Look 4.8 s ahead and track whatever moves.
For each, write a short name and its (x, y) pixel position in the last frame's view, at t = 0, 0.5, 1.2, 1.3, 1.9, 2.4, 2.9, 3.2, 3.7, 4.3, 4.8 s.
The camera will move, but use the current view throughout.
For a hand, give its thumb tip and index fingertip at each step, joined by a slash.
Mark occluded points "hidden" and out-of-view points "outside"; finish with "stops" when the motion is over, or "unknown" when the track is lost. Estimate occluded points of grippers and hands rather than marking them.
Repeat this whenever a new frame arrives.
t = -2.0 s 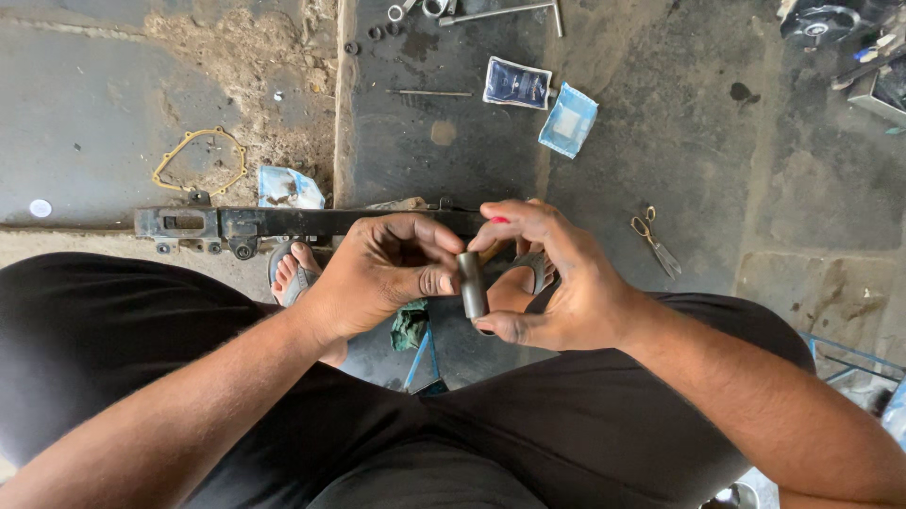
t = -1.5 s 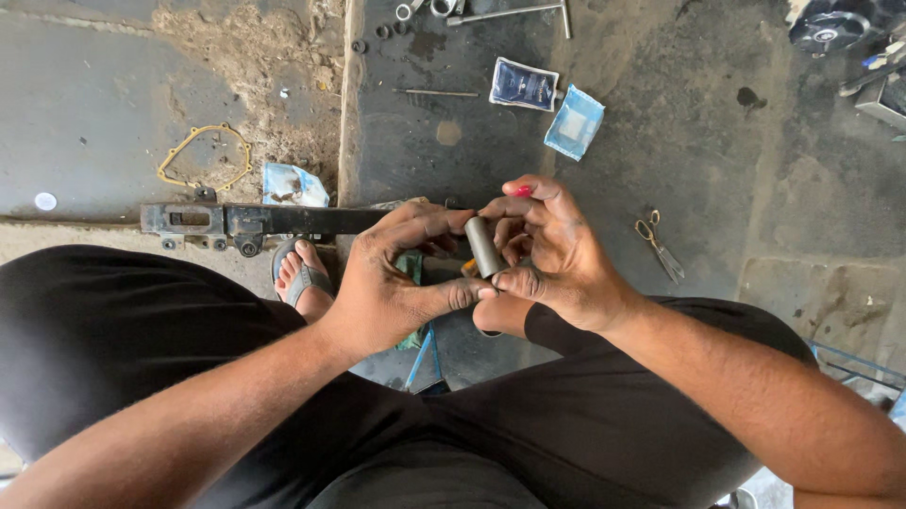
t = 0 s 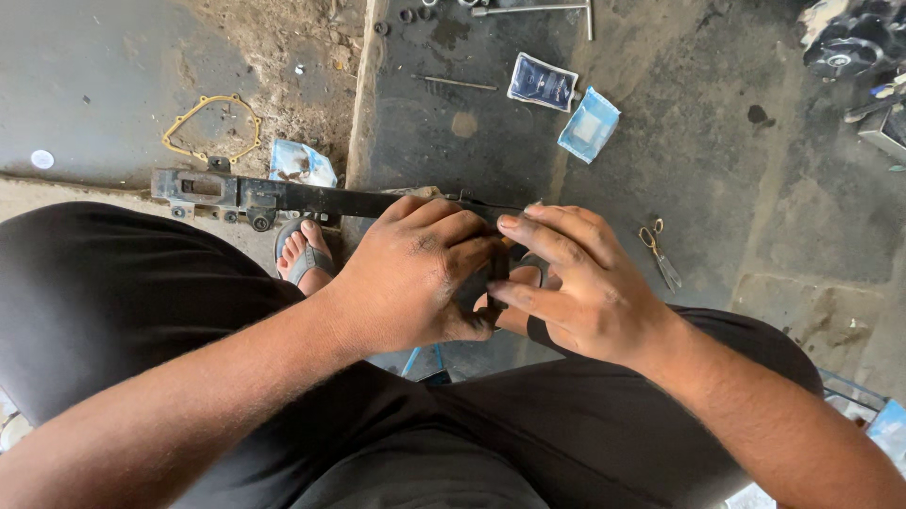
metal bushing sleeve: (500, 271) (503, 278) (507, 285) (515, 299) (506, 251) (491, 253) (465, 209) (457, 207) (401, 162) (266, 112) (244, 85)
black motorcycle swingarm: (348, 204) (348, 204) (348, 204) (348, 204) (348, 204) (348, 204) (348, 204) (348, 204) (342, 200) (333, 68) (335, 53)
green rag: (454, 289) (454, 289) (454, 289) (454, 289) (454, 289) (454, 289) (454, 289) (379, 300) (393, 279) (401, 267) (401, 267)
left hand: (478, 332)/(498, 246) (480, 316)/(500, 235) (481, 331)/(506, 252) (494, 332)/(518, 249) (492, 278)/(521, 215) (471, 300)/(494, 214) (450, 257)/(457, 175) (454, 248)/(454, 182) (400, 213)/(386, 135) (277, 160)/(248, 82) (258, 133)/(225, 52)
right hand: (516, 291)/(501, 286) (539, 267)/(508, 277) (551, 272)/(506, 292) (542, 276)/(518, 272) (528, 286)/(520, 234) (509, 289)/(509, 270) (378, 279)/(375, 241) (394, 275)/(392, 262) (356, 271)/(359, 225) (369, 210)/(370, 152) (367, 170)/(361, 150)

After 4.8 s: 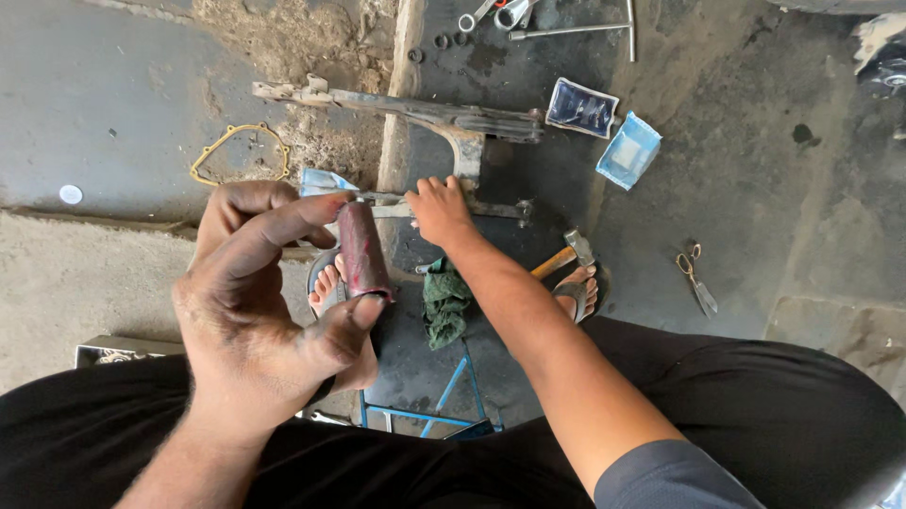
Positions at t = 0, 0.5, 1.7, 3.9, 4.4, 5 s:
metal bushing sleeve: (362, 250) (450, 265) (586, 297) hidden hidden hidden
black motorcycle swingarm: (418, 148) (365, 326) (534, 342) (449, 309) stops
left hand: (382, 308)/(339, 209) (459, 315)/(424, 233) (587, 337)/(575, 275) unknown
right hand: (413, 219)/(407, 198) (370, 239)/(360, 207) (455, 286)/(464, 253) (436, 275)/(452, 233) (437, 282)/(453, 232) (433, 271)/(447, 227)

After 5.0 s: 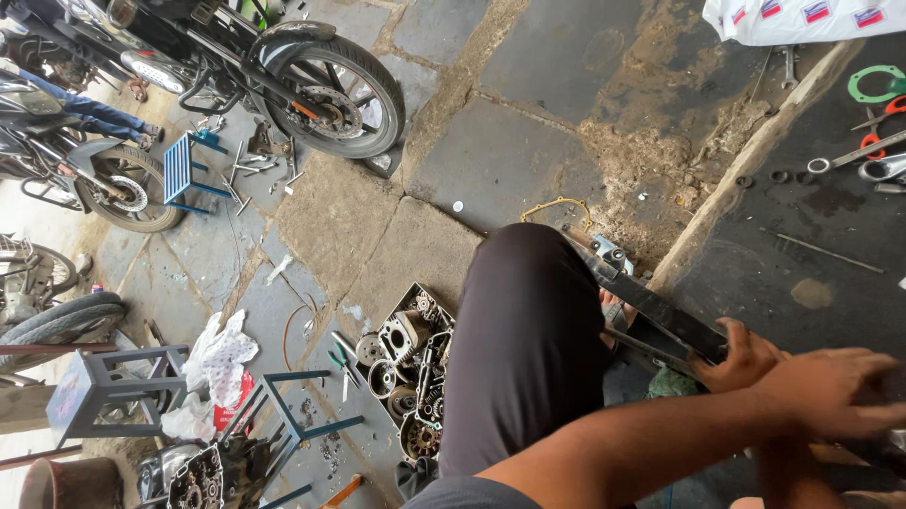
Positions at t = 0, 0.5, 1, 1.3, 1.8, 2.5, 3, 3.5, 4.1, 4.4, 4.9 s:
black motorcycle swingarm: (694, 334) (679, 331) (666, 322) (664, 323) (655, 316) (649, 314) (663, 319) (659, 315) (652, 311) stops
green rag: (672, 385) (672, 385) (672, 388) (655, 478) (644, 381) stops
hammer with orange handle: (851, 454) (851, 454) (851, 454) (851, 454) (851, 454) (851, 454) (851, 454) outside outside outside outside
left hand: outside (681, 496)/(678, 474) (678, 437)/(674, 431) (676, 485)/(687, 476) (683, 373)/(734, 321) (746, 389)/(802, 346) (864, 432)/(889, 410) (877, 438)/(887, 401) (876, 440)/(877, 400) (876, 440)/(868, 403) (877, 443)/(867, 405)
right hand: (683, 347)/(721, 314) (684, 356)/(718, 320) (692, 351)/(731, 318) (693, 353)/(731, 320) (696, 355)/(747, 305) (746, 451)/(750, 449) (880, 424)/(891, 449) outside outside outside outside

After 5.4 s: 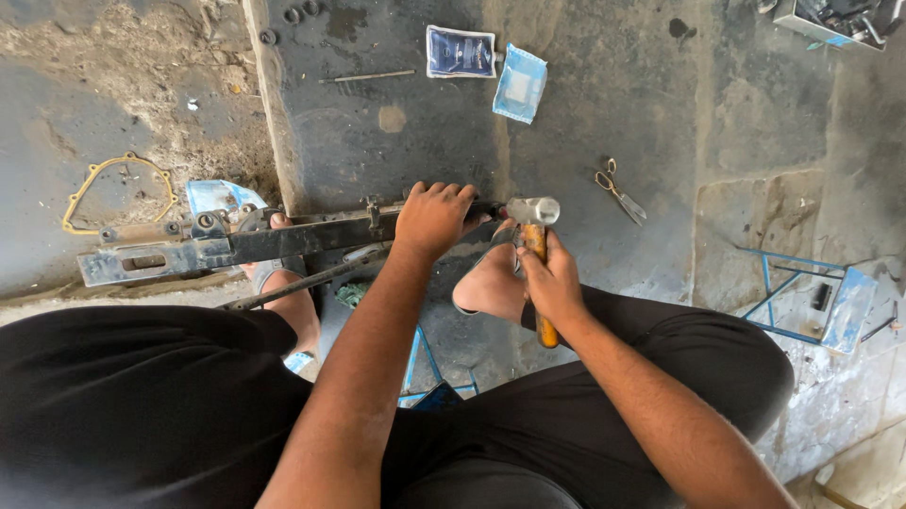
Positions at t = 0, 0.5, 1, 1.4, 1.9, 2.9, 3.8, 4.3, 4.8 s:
hammer with orange handle: (539, 263) (541, 265) (538, 260) (537, 260) (540, 257) (539, 256) (535, 256) (537, 256) (543, 166)
right hand: (523, 250)/(523, 241) (523, 252)/(524, 247) (521, 246)/(523, 237) (520, 249)/(529, 235) (524, 247)/(532, 229) (525, 246)/(535, 226) (522, 248)/(533, 231) (522, 244)/(533, 226) (538, 172)/(543, 152)

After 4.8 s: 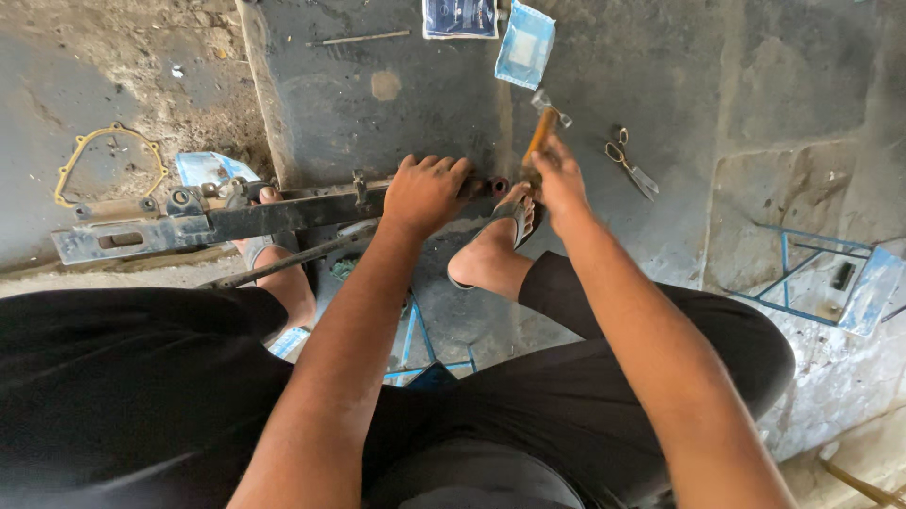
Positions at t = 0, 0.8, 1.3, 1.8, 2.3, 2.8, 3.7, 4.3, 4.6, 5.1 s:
hammer with orange handle: (541, 137) (517, 106) stops
right hand: (532, 145)/(540, 122) (522, 240)/(510, 185) (507, 235)/(498, 183) (508, 240)/(501, 185) (506, 247)/(501, 191) (516, 233)/(497, 208) (515, 229)/(494, 180) (523, 222)/(508, 178) (512, 195)/(508, 166) (511, 223)/(491, 192)

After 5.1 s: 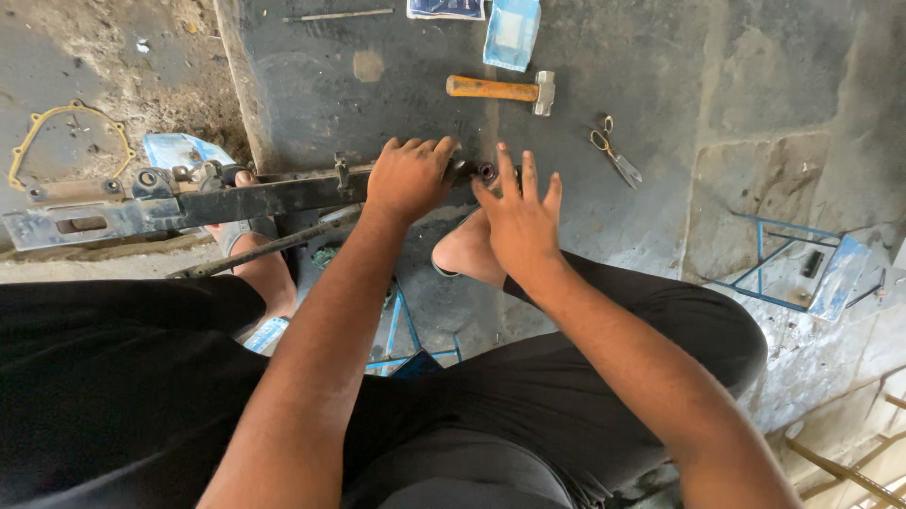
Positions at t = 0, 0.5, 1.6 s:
left hand: (450, 165)/(449, 147) (457, 164)/(448, 148) (375, 327)/(341, 231)
right hand: (497, 207)/(477, 175) (505, 220)/(491, 172) (364, 276)/(355, 265)

